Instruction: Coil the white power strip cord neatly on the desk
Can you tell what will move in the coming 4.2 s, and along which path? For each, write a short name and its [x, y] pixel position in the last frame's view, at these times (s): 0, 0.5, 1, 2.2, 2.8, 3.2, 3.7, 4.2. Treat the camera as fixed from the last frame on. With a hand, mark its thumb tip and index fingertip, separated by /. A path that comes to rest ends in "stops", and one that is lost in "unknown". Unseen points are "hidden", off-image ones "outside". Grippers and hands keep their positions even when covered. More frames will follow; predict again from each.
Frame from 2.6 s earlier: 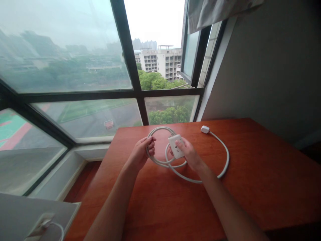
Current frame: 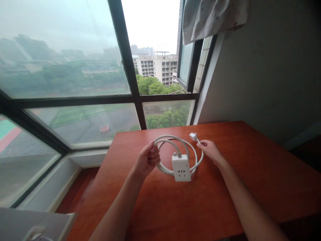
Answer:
white power strip with cord: [181, 167] [177, 155] [174, 148] [174, 151] [178, 150] [173, 154] [175, 156] [180, 156]
left hand: [154, 142]/[151, 153] [145, 139]/[145, 150] [145, 139]/[145, 147] [145, 138]/[144, 148] [155, 140]/[157, 143] [152, 140]/[153, 144] [151, 140]/[152, 144] [148, 140]/[150, 143]
right hand: [197, 145]/[195, 145] [194, 149]/[194, 150] [203, 143]/[203, 140] [177, 149]/[173, 136] [178, 144]/[175, 144] [172, 148]/[170, 144] [173, 150]/[170, 148] [176, 153]/[174, 150]

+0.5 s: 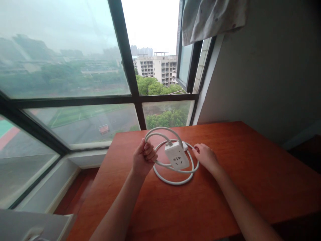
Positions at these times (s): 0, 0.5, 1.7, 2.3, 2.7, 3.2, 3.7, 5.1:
white power strip with cord: [177, 155] [174, 149] [173, 152] [177, 151] [173, 154] [175, 157] [180, 156] [180, 181]
left hand: [145, 140]/[145, 151] [145, 139]/[145, 148] [145, 138]/[144, 148] [155, 141]/[157, 144] [152, 141]/[152, 145] [151, 141]/[152, 145] [148, 140]/[150, 144] [159, 148]/[159, 155]
right hand: [194, 149]/[193, 151] [202, 143]/[202, 140] [177, 150]/[173, 137] [178, 145]/[175, 144] [172, 148]/[170, 145] [173, 150]/[170, 149] [176, 153]/[174, 151] [184, 144]/[180, 139]

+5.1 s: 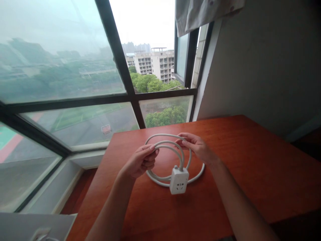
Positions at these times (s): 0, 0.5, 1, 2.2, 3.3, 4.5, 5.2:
white power strip with cord: [179, 181] [178, 179] [191, 177] [188, 183] [197, 170] [184, 160] [181, 157]
left hand: [155, 148]/[156, 155] [158, 145]/[158, 152] [160, 145]/[160, 149] [160, 143]/[161, 149] [165, 148]/[160, 138] [153, 139]/[151, 144] [151, 139]/[151, 143]
right hand: [182, 142]/[178, 137] [170, 151]/[166, 139] [172, 143]/[173, 150] [177, 136]/[173, 138] [168, 140]/[173, 146] [178, 143]/[175, 142] [178, 142]/[175, 145]

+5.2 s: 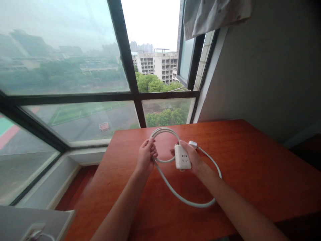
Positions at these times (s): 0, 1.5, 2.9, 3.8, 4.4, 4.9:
white power strip with cord: [183, 157] [179, 162] [193, 195] [192, 193] [195, 188] [195, 190]
left hand: [154, 138]/[153, 142] [154, 143]/[154, 148] [172, 155]/[169, 160] [173, 156]/[169, 160] [172, 156]/[169, 161] [166, 160]/[167, 162]
right hand: [180, 142]/[177, 145] [206, 156]/[207, 156] [189, 134]/[185, 133] [190, 146]/[189, 144] [181, 154]/[180, 155] [183, 155]/[179, 155]

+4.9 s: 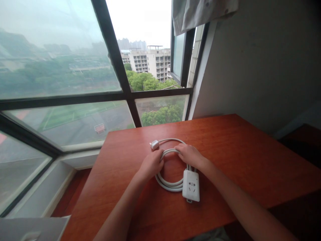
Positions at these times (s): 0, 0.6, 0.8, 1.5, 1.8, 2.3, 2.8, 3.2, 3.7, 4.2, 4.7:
white power strip with cord: [191, 185] [200, 183] [200, 181] [199, 179] [200, 182] [201, 181] [199, 179] [195, 170] [182, 152] [180, 153] [180, 153]
left hand: [162, 159]/[163, 160] [157, 166]/[166, 154] [158, 164]/[164, 158] [162, 159]/[162, 161] [161, 159]/[162, 161] [162, 158]/[164, 159] [162, 157]/[161, 159] [164, 148]/[158, 152] [155, 141]/[149, 148] [156, 143]/[151, 149] [156, 141]/[155, 148]
right hand: [179, 153]/[175, 152] [184, 157]/[177, 154] [184, 157]/[178, 155] [189, 149]/[189, 148] [178, 147]/[176, 148] [177, 156]/[174, 155] [179, 151]/[173, 153] [178, 151]/[177, 150] [182, 143]/[176, 145] [178, 145]/[175, 146] [178, 145]/[176, 146]

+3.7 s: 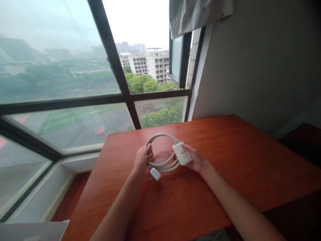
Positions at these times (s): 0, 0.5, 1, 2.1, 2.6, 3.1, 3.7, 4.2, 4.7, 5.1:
white power strip with cord: [182, 153] [180, 154] [179, 155] [170, 155] [165, 156] [167, 156] stops
left hand: [154, 143]/[149, 150] [156, 145]/[151, 151] [156, 143]/[155, 150] [155, 144]/[153, 149] [156, 144]/[153, 150] [156, 144]/[153, 150] [155, 145]/[155, 150] [154, 147]/[155, 149] [156, 149]/[157, 152] [153, 154]/[156, 143]
right hand: [181, 144]/[176, 147] [178, 147]/[175, 148] [178, 147]/[176, 148] [168, 152]/[171, 148] [166, 167]/[166, 146] [172, 163]/[171, 149] [165, 176]/[160, 173] [166, 182]/[159, 177] [172, 176]/[172, 177] [170, 178]/[173, 180]

